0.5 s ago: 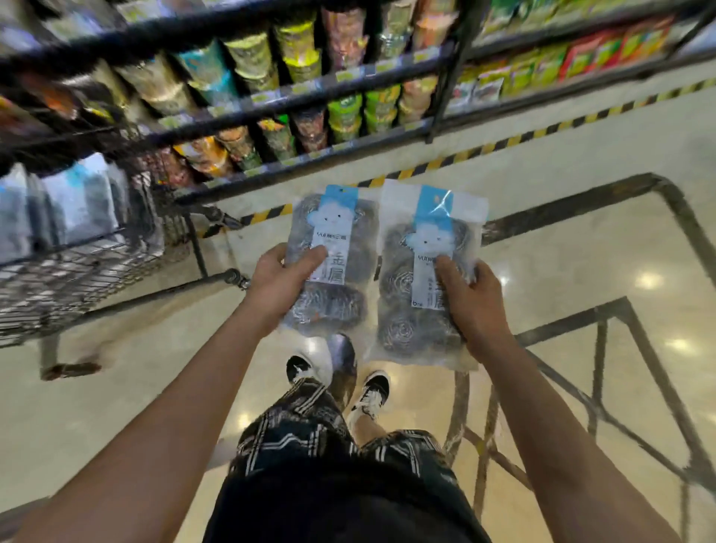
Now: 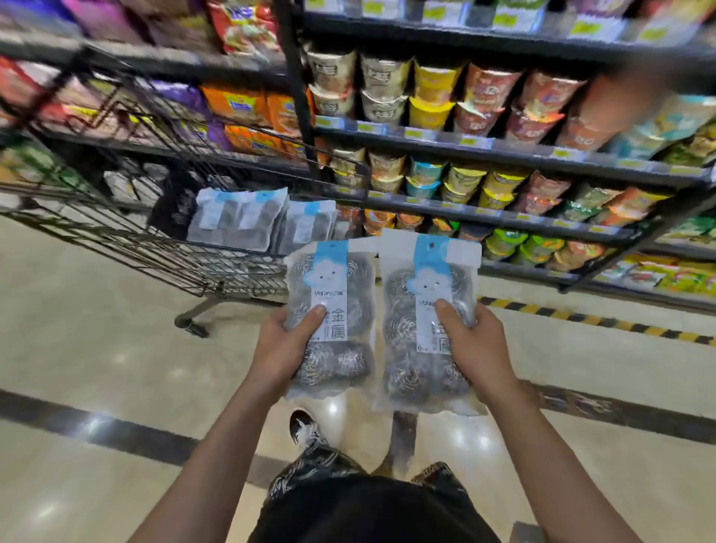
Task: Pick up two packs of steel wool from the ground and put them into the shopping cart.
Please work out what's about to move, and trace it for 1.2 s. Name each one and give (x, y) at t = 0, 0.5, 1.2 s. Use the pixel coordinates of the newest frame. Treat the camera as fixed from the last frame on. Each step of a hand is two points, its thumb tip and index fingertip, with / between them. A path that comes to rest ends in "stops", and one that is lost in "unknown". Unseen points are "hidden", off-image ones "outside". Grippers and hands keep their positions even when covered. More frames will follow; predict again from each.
pack of steel wool with blue label: (329, 317) (207, 247) (240, 201)
pack of steel wool with blue label: (430, 321) (294, 242) (297, 213)
left hand: (323, 310)/(319, 312) (197, 238)/(200, 246) (237, 202)/(223, 206)
right hand: (439, 301)/(442, 308) (298, 225)/(308, 234) (297, 201)/(311, 211)

